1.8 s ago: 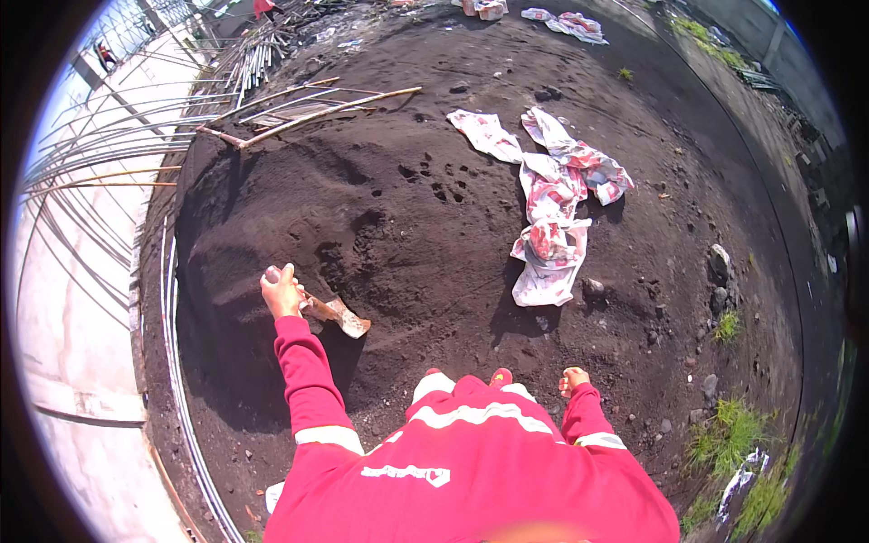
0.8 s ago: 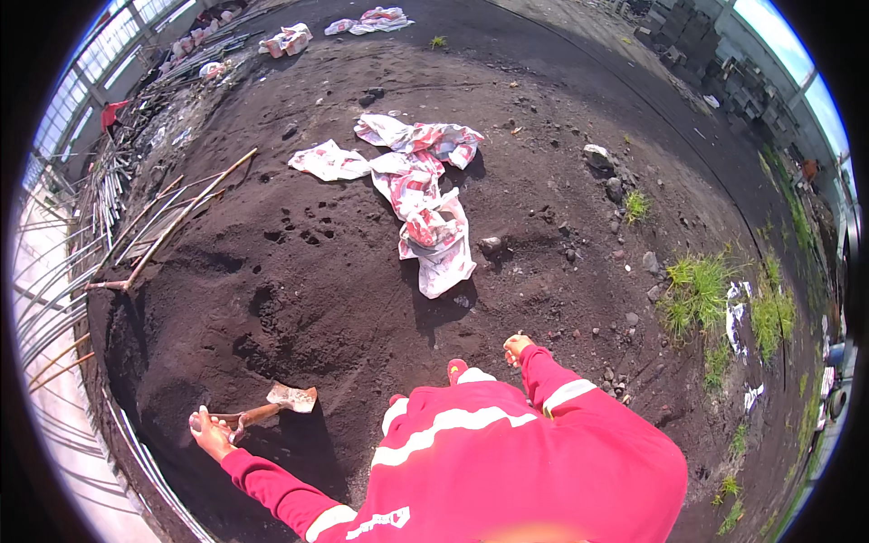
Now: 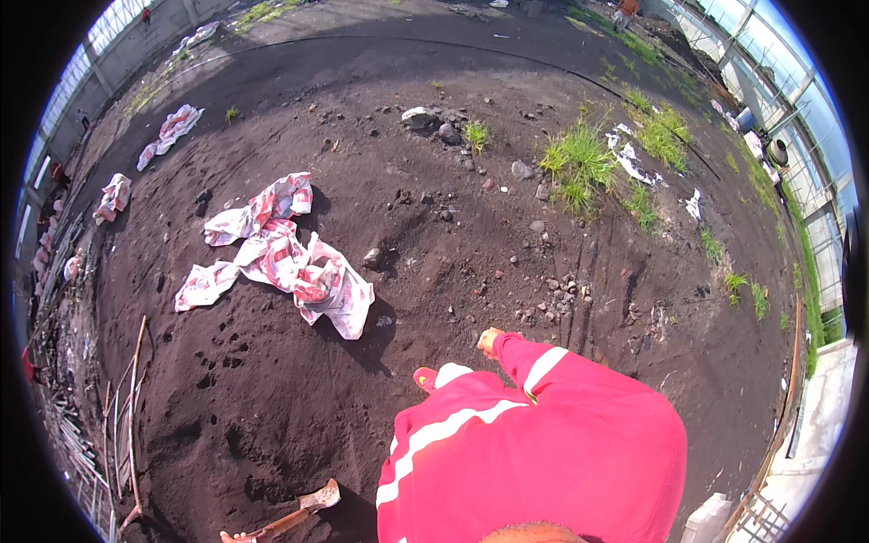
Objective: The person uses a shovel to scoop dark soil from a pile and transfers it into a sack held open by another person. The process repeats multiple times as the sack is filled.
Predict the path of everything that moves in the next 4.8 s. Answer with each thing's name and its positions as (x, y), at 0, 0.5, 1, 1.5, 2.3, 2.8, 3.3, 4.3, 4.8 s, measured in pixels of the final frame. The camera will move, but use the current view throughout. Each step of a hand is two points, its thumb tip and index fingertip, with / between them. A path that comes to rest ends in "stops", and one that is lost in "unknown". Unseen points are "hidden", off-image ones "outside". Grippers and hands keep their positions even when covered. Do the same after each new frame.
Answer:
wooden-handled shovel: (285, 523) (285, 527) (289, 529) (288, 528) (290, 537) outside outside outside outside
left hand: (222, 537)/(221, 533) outside/(224, 540) outside/(231, 542) outside/(229, 542) outside outside outside outside outside
right hand: (477, 344)/(481, 351) (471, 342)/(474, 346) (476, 345)/(477, 347) (473, 348)/(475, 349) (470, 341)/(471, 342) (438, 340)/(436, 341) stops

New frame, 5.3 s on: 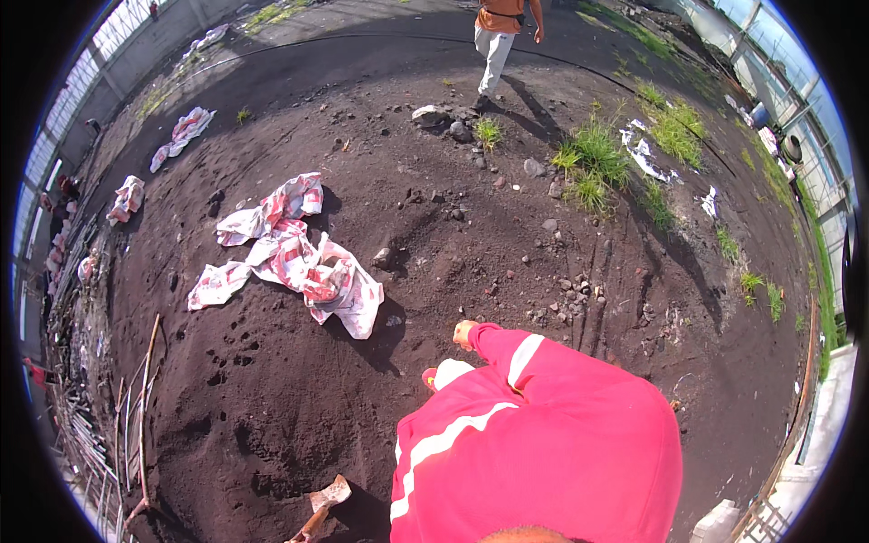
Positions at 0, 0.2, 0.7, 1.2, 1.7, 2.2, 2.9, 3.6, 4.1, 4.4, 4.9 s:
wooden-handled shovel: (314, 523) (289, 519) (295, 518) (348, 510) (355, 525) (344, 522) (299, 498) (275, 485) (284, 501) (296, 506) (317, 511)
left hand: outside (222, 532)/(232, 530) outside outside outside outside outside (236, 517)/(241, 520) (268, 535)/(270, 538) outside outside
right hand: (454, 339)/(457, 341) (482, 352)/(485, 353) (498, 348)/(500, 349) (409, 360)/(412, 360) (387, 439)/(388, 437) (391, 411)/(395, 408) (389, 373)/(391, 373) (459, 367)/(461, 369) (350, 336)/(358, 331) (298, 321)/(303, 314) (398, 385)/(408, 383)

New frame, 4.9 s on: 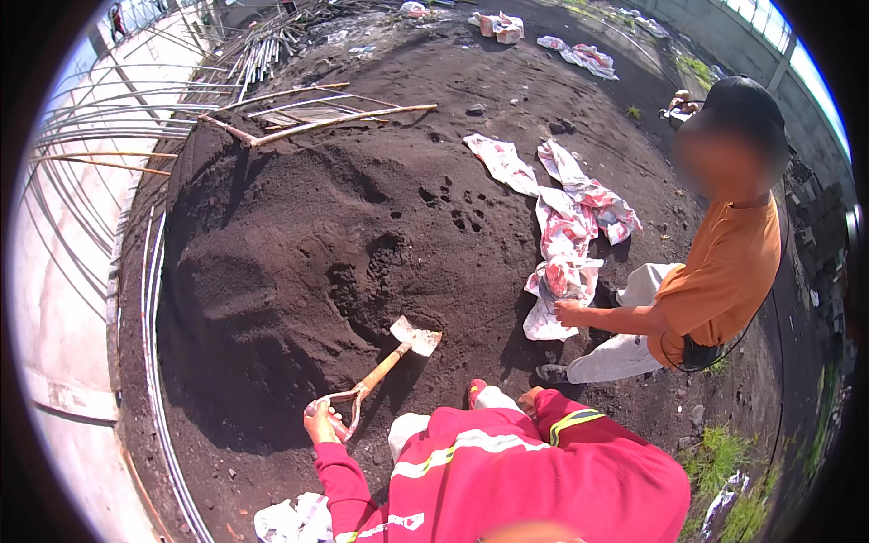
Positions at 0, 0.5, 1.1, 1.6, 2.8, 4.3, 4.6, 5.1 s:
wooden-handled shovel: (380, 371) (381, 371) (381, 384) (378, 416) (354, 453) (446, 379) (391, 412) (335, 476)
left hand: (324, 399)/(322, 401) (323, 400)/(322, 401) (335, 445)/(338, 449) (336, 468)/(332, 462) outside (396, 460)/(378, 459) (302, 507)/(313, 514) outside
right hand: (519, 395)/(523, 403) (508, 378)/(511, 379) (436, 395)/(441, 398) (399, 375)/(404, 388) (345, 417)/(349, 417) (470, 329)/(471, 334) (409, 374)/(411, 379) (331, 455)/(335, 456)

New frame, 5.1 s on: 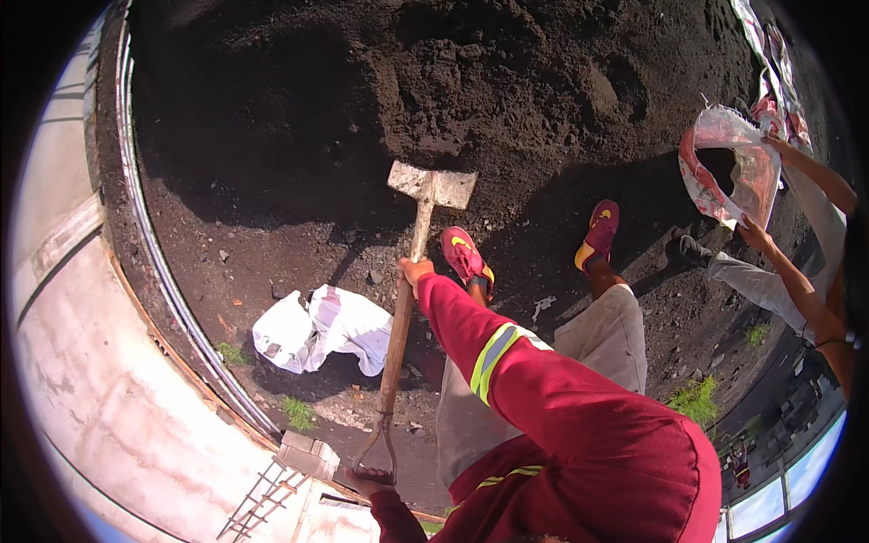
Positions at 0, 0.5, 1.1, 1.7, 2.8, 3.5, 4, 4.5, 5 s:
wooden-handled shovel: (402, 312) (480, 276) (571, 281) (438, 281) (461, 342) (456, 264) (662, 306) (411, 351) (463, 324)
left hand: (341, 473)/(365, 478) (337, 432)/(362, 439) (394, 463)/(401, 454) (365, 438)/(386, 442) (389, 495)/(411, 499) (376, 430)/(398, 434) (513, 483)/(484, 450) (340, 504)/(358, 507) (370, 482)/(391, 488)
right hand: (398, 267)/(405, 269) (504, 214)/(511, 217) (599, 194)/(597, 200) (440, 231)/(446, 232) (457, 303)/(464, 302) (458, 208)/(469, 207) (696, 204)/(692, 207) (410, 318)/(412, 322) (460, 288)/(464, 292)

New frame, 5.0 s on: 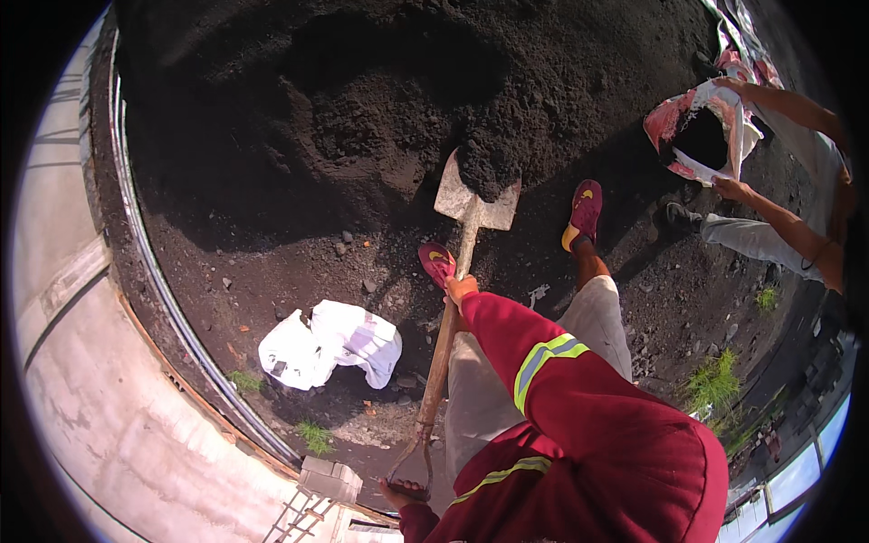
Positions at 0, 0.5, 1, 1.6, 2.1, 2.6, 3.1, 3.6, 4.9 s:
wooden-handled shovel: (451, 315) (466, 272) (480, 272) (637, 222) (402, 277) (468, 240) (647, 228) (374, 319) (504, 205)
left hand: (374, 484)/(396, 489) (401, 423)/(423, 428) (357, 465)/(385, 471) (501, 476)/(474, 446) (350, 464)/(373, 466) (336, 455)/(364, 458) (542, 465)/(512, 432) (357, 501)/(378, 501) outside/(239, 542)
right hand: (444, 281)/(449, 285) (464, 220)/(471, 222) (489, 220)/(496, 225) (636, 141)/(632, 148) (397, 239)/(404, 242) (474, 194)/(481, 199) (652, 138)/(647, 144) (361, 281)/(372, 282) (503, 150)/(489, 176)

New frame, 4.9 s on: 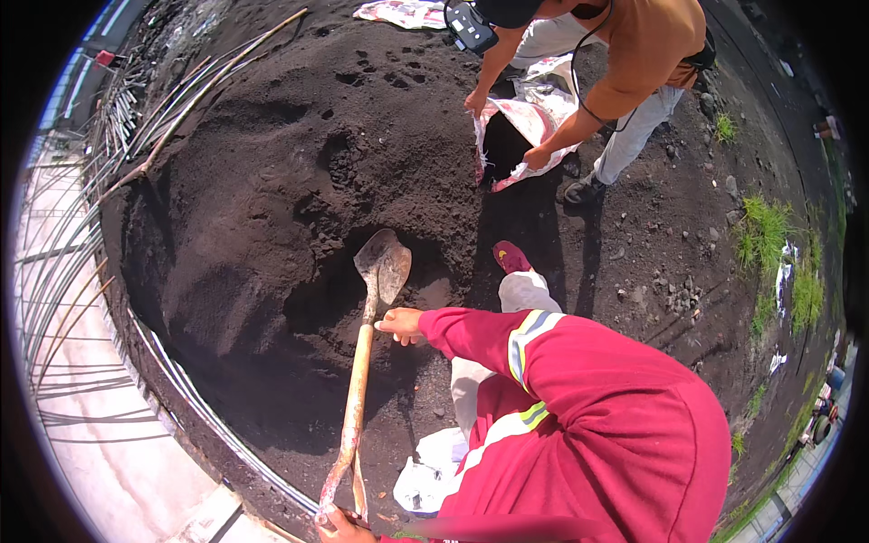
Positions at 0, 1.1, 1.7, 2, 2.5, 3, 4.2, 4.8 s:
wooden-handled shovel: (363, 356) (374, 334) (380, 320) (382, 314) (383, 308) (385, 309) (362, 354) (358, 359)
left hand: (330, 502)/(337, 505) (307, 294)/(318, 304) (312, 262)/(325, 280) (313, 244)/(325, 262) (317, 228)/(328, 247) (320, 228)/(332, 246) (308, 330)/(299, 325) (306, 340)/(301, 336)
right hand: (382, 319)/(392, 329) (581, 353)/(581, 353) (598, 341)/(596, 344) (600, 351)/(597, 359) (592, 362)/(588, 368) (598, 356)/(596, 359) (586, 329)/(586, 328) (584, 335)/(584, 334)

